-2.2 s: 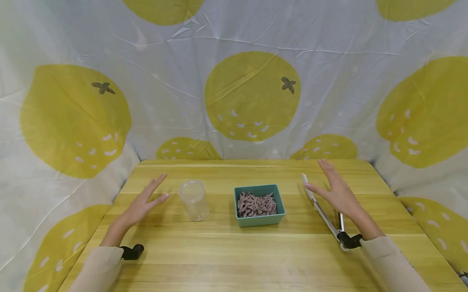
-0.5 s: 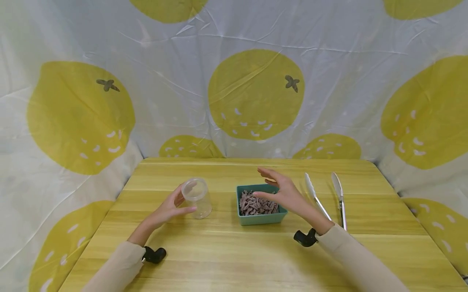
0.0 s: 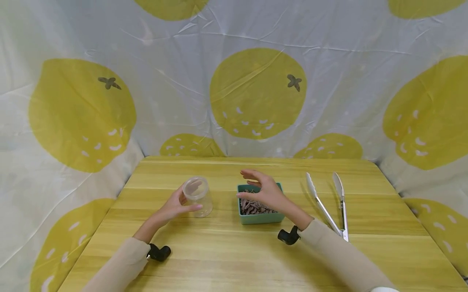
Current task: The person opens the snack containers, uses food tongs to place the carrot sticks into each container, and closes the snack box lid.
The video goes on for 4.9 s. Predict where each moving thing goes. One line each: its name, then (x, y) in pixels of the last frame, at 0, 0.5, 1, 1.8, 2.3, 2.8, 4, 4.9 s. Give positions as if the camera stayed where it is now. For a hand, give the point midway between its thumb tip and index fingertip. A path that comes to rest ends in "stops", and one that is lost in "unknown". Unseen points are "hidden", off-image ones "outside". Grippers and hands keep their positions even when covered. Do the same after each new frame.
clear plastic jar: (200, 201) (199, 201) (200, 201) (208, 206) (215, 213) (223, 219) (233, 222) (236, 212)
round translucent lid: (195, 188) (196, 188) (197, 187) (208, 190) (218, 197) (229, 206) (240, 212) (241, 199)
left hand: (194, 193) (196, 193) (197, 191) (207, 197) (216, 205) (226, 212) (237, 220) (238, 207)
right hand: (234, 183) (216, 185) (203, 185) (204, 189) (210, 198) (220, 207) (234, 214) (235, 199)

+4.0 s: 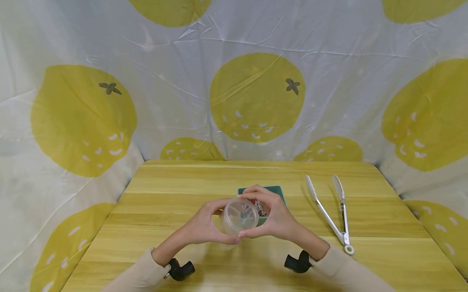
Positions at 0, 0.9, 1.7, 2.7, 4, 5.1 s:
clear plastic jar: (233, 225) (236, 215) (233, 222) (232, 221) stops
round translucent lid: (241, 215) (241, 203) (239, 208) stops
left hand: (237, 223) (238, 211) (236, 219) (234, 216) stops
right hand: (234, 218) (235, 202) (233, 209) stops

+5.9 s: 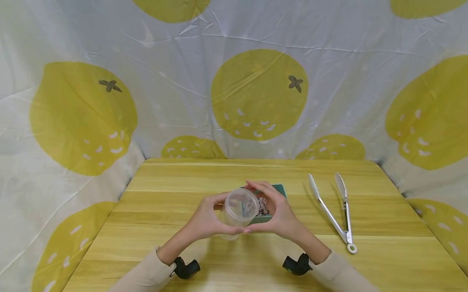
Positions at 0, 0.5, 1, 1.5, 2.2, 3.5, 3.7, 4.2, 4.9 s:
round translucent lid: (242, 205) (243, 208) (244, 210) (243, 208) (245, 208) (243, 210) (244, 212) stops

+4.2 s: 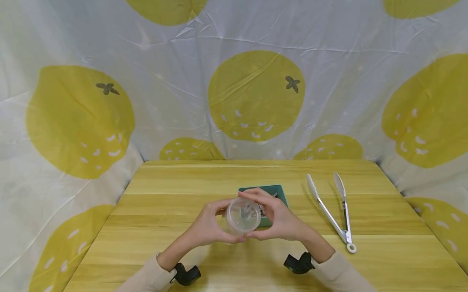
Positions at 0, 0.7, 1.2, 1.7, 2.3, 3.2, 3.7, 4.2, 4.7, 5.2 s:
clear plastic jar: (238, 221) (239, 219) (241, 222) (240, 217) (240, 214) (241, 213) (239, 212) (230, 210) (223, 209) (221, 206)
round translucent lid: (244, 215) (245, 213) (247, 217) (246, 211) (245, 207) (248, 207) (252, 204) (255, 211) (250, 222) (246, 230)
left hand: (241, 221) (239, 218) (242, 223) (241, 217) (241, 213) (243, 215) (240, 213) (231, 210) (224, 206) (221, 202)
right hand: (239, 214) (238, 215) (240, 217) (244, 210) (238, 207) (241, 207) (244, 205) (247, 213) (242, 222) (237, 232)

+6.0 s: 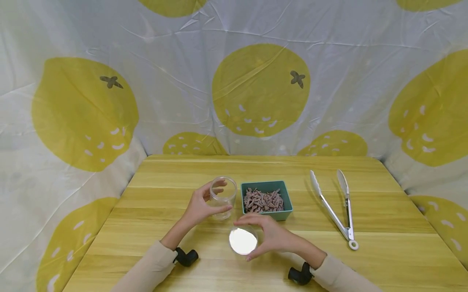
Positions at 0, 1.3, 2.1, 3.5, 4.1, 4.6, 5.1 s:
round translucent lid: (244, 240) (241, 256) stops
right hand: (235, 242) (232, 261) (232, 261) (247, 230) (277, 211) (300, 193) (321, 184)

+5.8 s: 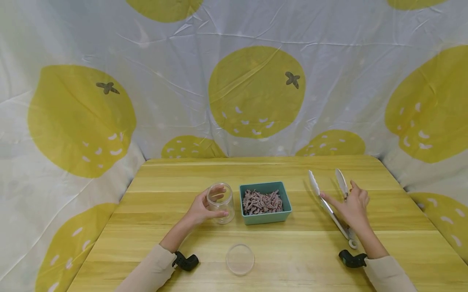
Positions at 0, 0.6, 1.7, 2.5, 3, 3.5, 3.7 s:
metal food tongs with white tips: (336, 208) (335, 209) (337, 207) (336, 207) (338, 202) (336, 198) (332, 199)
right hand: (334, 188) (332, 198) (332, 198) (330, 198) (332, 194) (325, 189) (320, 189)

